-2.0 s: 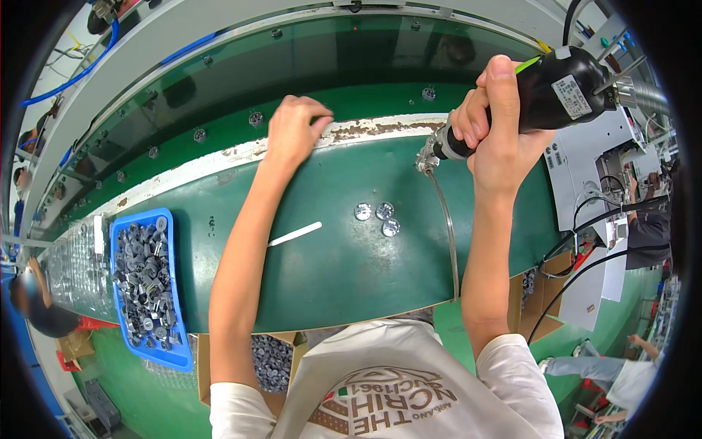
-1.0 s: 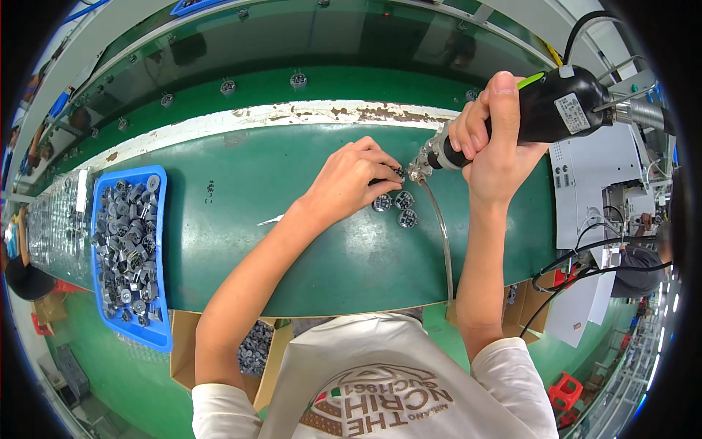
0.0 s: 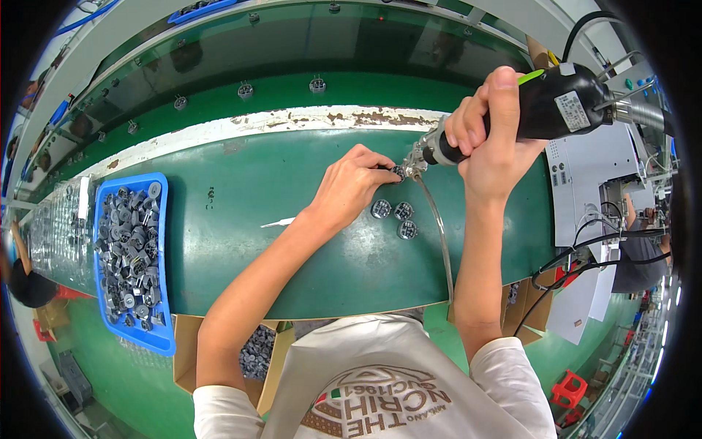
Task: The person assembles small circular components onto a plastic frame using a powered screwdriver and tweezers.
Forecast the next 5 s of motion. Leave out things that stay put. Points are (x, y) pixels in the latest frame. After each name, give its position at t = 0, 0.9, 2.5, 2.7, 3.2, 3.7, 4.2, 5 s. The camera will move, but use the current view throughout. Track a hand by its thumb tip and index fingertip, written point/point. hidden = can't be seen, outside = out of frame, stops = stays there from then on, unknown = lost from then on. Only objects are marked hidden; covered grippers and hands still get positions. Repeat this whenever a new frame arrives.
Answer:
black powered screwdriver: (535, 112) (507, 93) (577, 169) (578, 169) (588, 168) (593, 162) (560, 157) (537, 129)
small round gray component: hidden hidden hidden hidden (317, 81) (402, 168) (406, 187) (407, 187)
left hand: (379, 182)/(396, 175) (381, 182)/(396, 177) (243, 222)/(233, 211) (119, 253)/(103, 245) (317, 91)/(310, 84) (395, 177)/(391, 167) (400, 199)/(399, 191) (402, 198)/(399, 191)
right hand: (499, 65)/(490, 95) (473, 57)/(464, 96) (568, 140)/(555, 145) (559, 139)/(551, 142) (580, 132)/(557, 140) (584, 127)/(557, 132) (555, 123)/(519, 132) (511, 92)/(496, 119)

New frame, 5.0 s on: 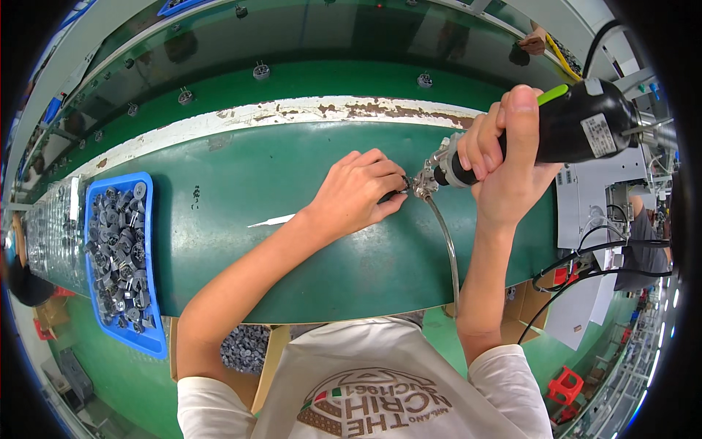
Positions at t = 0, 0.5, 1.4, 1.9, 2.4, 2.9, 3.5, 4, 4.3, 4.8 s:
black powered screwdriver: (552, 130) (606, 176) (555, 137) (551, 130) (594, 152) (608, 157) (579, 149) (561, 136) (544, 117) (602, 159)
small round gray component: (404, 184) (408, 183) (407, 183) (406, 182) (402, 187) (340, 224) stops
small round gray component: (261, 71) (261, 71) (261, 71) (261, 71) (261, 71) (333, 64) (401, 180) stops
left hand: (398, 196)/(396, 188) (397, 197)/(406, 187) (396, 198)/(401, 190) (397, 198)/(401, 189) (391, 200)/(392, 192) (326, 73)/(327, 65) (383, 187)/(389, 180) (384, 188)/(387, 183) (385, 188)/(388, 184) (385, 187)/(399, 165)
right hand: (524, 86)/(505, 115) (633, 140)/(588, 134) (534, 86)/(506, 104) (527, 81)/(502, 103) (587, 105)/(544, 116) (604, 106)/(561, 113) (567, 97)/(525, 110) (543, 86)/(506, 103) (521, 69)/(497, 99) (604, 116)/(555, 119)

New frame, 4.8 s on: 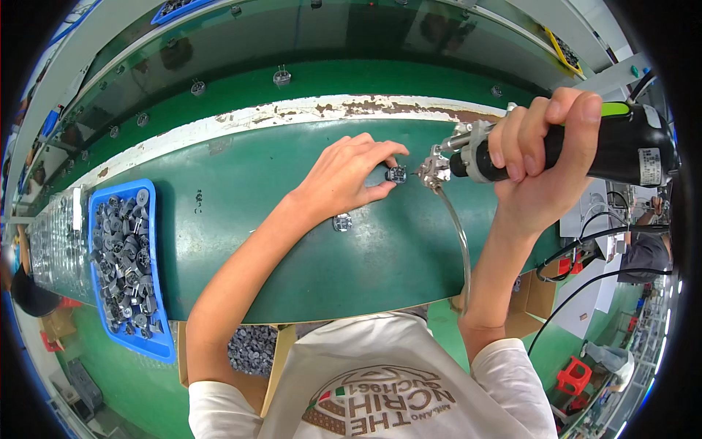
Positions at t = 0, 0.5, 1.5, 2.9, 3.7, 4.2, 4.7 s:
black powered screwdriver: (598, 146) (553, 124) (621, 157) (545, 113) (542, 114) (578, 129) (577, 142)
small round gray component: (396, 173) (396, 174) (365, 174) (361, 199) (361, 199) (361, 199) hidden
small round gray component: (282, 77) (282, 77) (282, 77) (441, 91) (441, 97) (376, 109) (397, 160)
left hand: (386, 183)/(399, 161) (387, 186)/(397, 165) (349, 176)/(370, 165) (445, 121)/(476, 41) (443, 133)/(466, 80) (379, 111)/(398, 96) (392, 148)/(396, 135)
right hand: (598, 103)/(550, 109) (530, 72)/(495, 100) (620, 110)/(573, 106) (468, 101)/(479, 95) (467, 110)/(476, 106) (507, 99)/(516, 103) (539, 97)/(509, 114)

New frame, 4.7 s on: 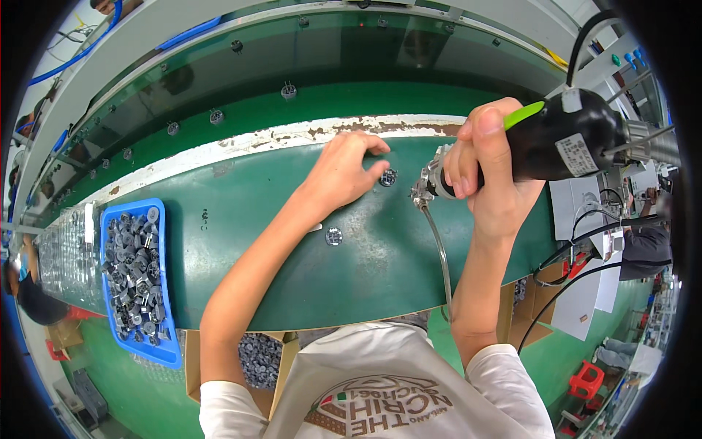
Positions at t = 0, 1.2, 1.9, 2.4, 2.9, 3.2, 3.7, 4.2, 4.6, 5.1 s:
black powered screwdriver: (537, 143) (518, 138) (498, 120) (540, 128) (497, 113) (495, 112) (490, 111) (488, 102) (587, 150) (553, 119)
small round gray component: (387, 177) (393, 179) (390, 181) (392, 188) (389, 188) (389, 188) (389, 187) (388, 187) (384, 204) (377, 215)
small round gray component: (216, 116) (216, 116) (216, 116) (216, 116) (216, 116) (216, 116) (216, 116) (216, 116) (216, 116) (340, 108)
left hand: (381, 166)/(385, 154) (381, 191)/(380, 188) (382, 192)/(382, 185) (384, 198)/(390, 180) (385, 200)/(388, 179) (383, 200)/(383, 182) (385, 200)/(386, 180) (386, 199)/(386, 180) (373, 190)/(371, 169) (341, 113)/(334, 85)
right hand: (494, 105)/(470, 126) (486, 84)/(469, 116) (467, 74)/(454, 116) (529, 70)/(490, 92) (466, 68)/(448, 98) (465, 67)/(446, 100) (457, 68)/(440, 100) (447, 63)/(437, 96) (588, 98)/(534, 106) (534, 56)/(498, 84)

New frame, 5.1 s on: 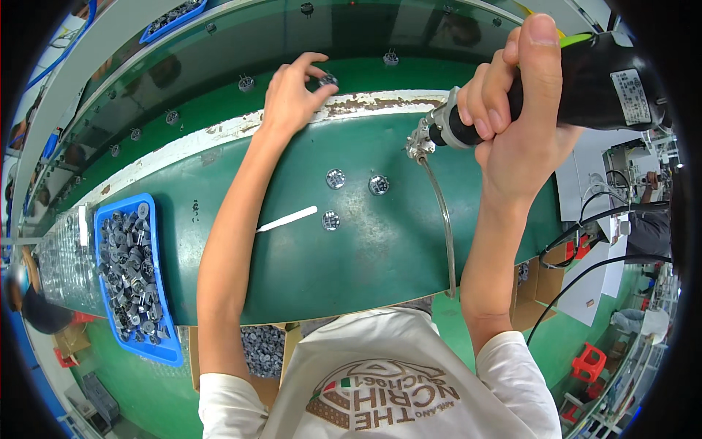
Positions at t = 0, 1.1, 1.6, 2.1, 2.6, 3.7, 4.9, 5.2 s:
black powered screwdriver: (573, 90) hidden (493, 69) (540, 85) (521, 99) (486, 66) (589, 112) (586, 107)
small round gray component: (328, 82) (367, 166) (369, 166) (369, 165) (375, 166) (377, 163) (370, 187) (370, 187)
small round gray component: (172, 116) (172, 116) (172, 116) (172, 116) (172, 116) (172, 116) (253, 83) (309, 93)
left hand: (332, 91)/(323, 62) (379, 178)/(376, 159) (381, 178)/(379, 158) (380, 178)/(381, 158) (376, 180)/(382, 157) (380, 178)/(383, 152) (269, 81)/(252, 59) (326, 103)/(311, 68)

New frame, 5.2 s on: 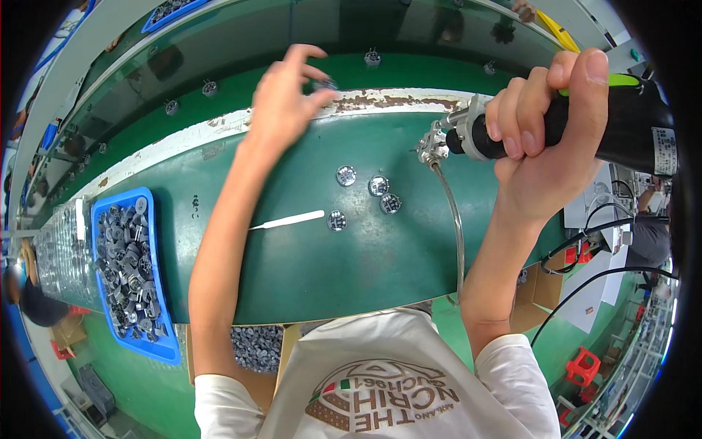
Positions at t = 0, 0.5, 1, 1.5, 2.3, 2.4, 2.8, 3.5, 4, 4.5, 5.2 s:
black powered screwdriver: (609, 126) (566, 106) (534, 90) (542, 91) (540, 89) (535, 85) (533, 85) (507, 64) (612, 134) (604, 126) (542, 91)
small round gray component: (326, 88) (382, 156) (379, 158) (379, 156) (392, 160) (393, 160) (393, 161) (394, 162) (391, 167) stops
small round gray component: (209, 88) (209, 88) (209, 88) (209, 88) (209, 88) (209, 88) (209, 88) (209, 88) (209, 88) (308, 61) (364, 153)
left hand: (335, 98)/(320, 61) (381, 168)/(381, 160) (379, 169)/(377, 163) (383, 168)/(378, 159) (384, 169)/(393, 164) (385, 168)/(395, 164) unknown
right hand: (607, 74)/(551, 74) (548, 48)/(503, 69) (505, 33)/(475, 66) (530, 39)/(496, 70) (511, 25)/(480, 59) (505, 25)/(475, 59) (503, 23)/(475, 59) (469, 13)/(459, 73) (621, 79)/(563, 68) (606, 64)/(552, 69) (520, 27)/(480, 49)

